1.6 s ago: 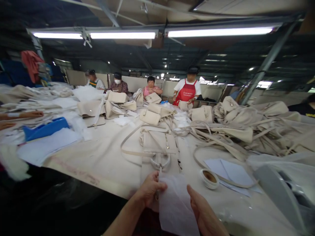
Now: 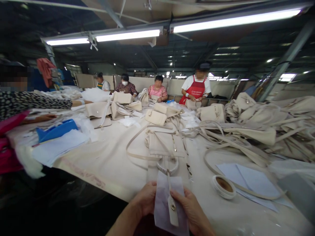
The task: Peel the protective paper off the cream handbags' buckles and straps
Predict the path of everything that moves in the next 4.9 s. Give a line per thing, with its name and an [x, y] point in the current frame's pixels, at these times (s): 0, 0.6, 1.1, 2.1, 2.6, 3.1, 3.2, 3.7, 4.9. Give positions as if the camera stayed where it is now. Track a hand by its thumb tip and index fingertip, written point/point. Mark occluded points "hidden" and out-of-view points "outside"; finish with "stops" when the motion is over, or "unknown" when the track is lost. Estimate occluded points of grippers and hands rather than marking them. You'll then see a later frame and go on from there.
white protective paper sheet: [170, 203] [179, 204] [181, 192] [184, 200] [182, 202] [182, 205] [182, 206] [182, 203] [185, 204]
left hand: [172, 190]/[172, 194] [180, 188]/[179, 186] [181, 184]/[180, 184] [185, 194]/[184, 187] [186, 203]/[183, 205] [185, 203]/[184, 207] [184, 203]/[183, 208] [187, 203]/[187, 210] [188, 198]/[185, 199]
right hand: [169, 190]/[167, 188] [179, 206]/[177, 190] [185, 212]/[188, 204] [185, 200]/[189, 212] [185, 204]/[187, 214] [185, 203]/[189, 207] [184, 205]/[188, 210] [183, 207]/[179, 202] [195, 212]/[195, 207]

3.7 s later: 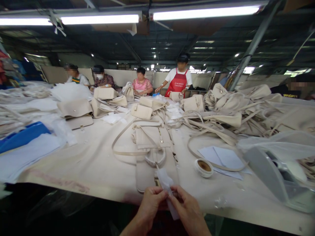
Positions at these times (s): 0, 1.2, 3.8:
white protective paper sheet: [168, 191] [171, 191] [156, 192]
left hand: [172, 191]/[173, 196] [173, 186]/[172, 186] [157, 180]/[154, 187]
right hand: [169, 194]/[166, 190] [180, 197]/[180, 192] [160, 181]/[159, 188]

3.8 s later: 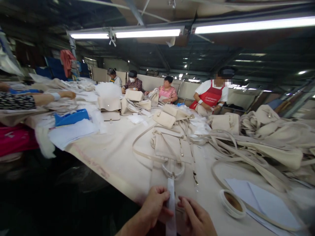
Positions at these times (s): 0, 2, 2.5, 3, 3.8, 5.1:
white protective paper sheet: [171, 205] hidden hidden [171, 215] [169, 216] [162, 205]
piece of clear tape: hidden hidden outside outside [168, 188] hidden
right hand: [177, 195]/[174, 202] outside outside [243, 229]/outside [172, 190]/[175, 197] [167, 188]/[163, 180]

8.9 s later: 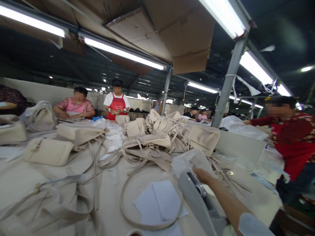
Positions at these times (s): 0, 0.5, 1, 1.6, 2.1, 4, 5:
small white paper piece: hidden hidden [156, 181] outside outside outside outside

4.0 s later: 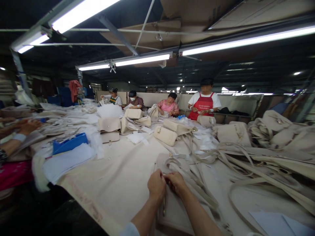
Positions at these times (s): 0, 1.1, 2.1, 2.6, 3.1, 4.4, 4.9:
cream handbag with long strap: [175, 200] [174, 199] [178, 194] [180, 196] [182, 201] [177, 197] [175, 197]
left hand: [160, 176]/[163, 178] [165, 176]/[166, 180] [165, 178]/[165, 178] [166, 179]/[167, 179] [166, 180]/[165, 182] [165, 182]/[166, 176] [163, 181]/[164, 178]

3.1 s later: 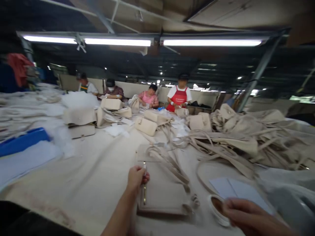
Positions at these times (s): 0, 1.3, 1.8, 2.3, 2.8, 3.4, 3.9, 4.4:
left hand: [147, 170]/[146, 172] [146, 172]/[147, 166] [144, 171]/[145, 168] [144, 168]/[144, 169] [144, 160]/[144, 164] [143, 168]/[144, 169] [140, 172]/[142, 171] [143, 171]/[150, 171]
right hand: [205, 202]/[208, 209] [147, 169]/[149, 171] [146, 172]/[148, 171] [146, 168]/[146, 168] [152, 164]/[150, 166] [147, 168]/[147, 171] [147, 168]/[150, 173] [148, 169]/[149, 173]

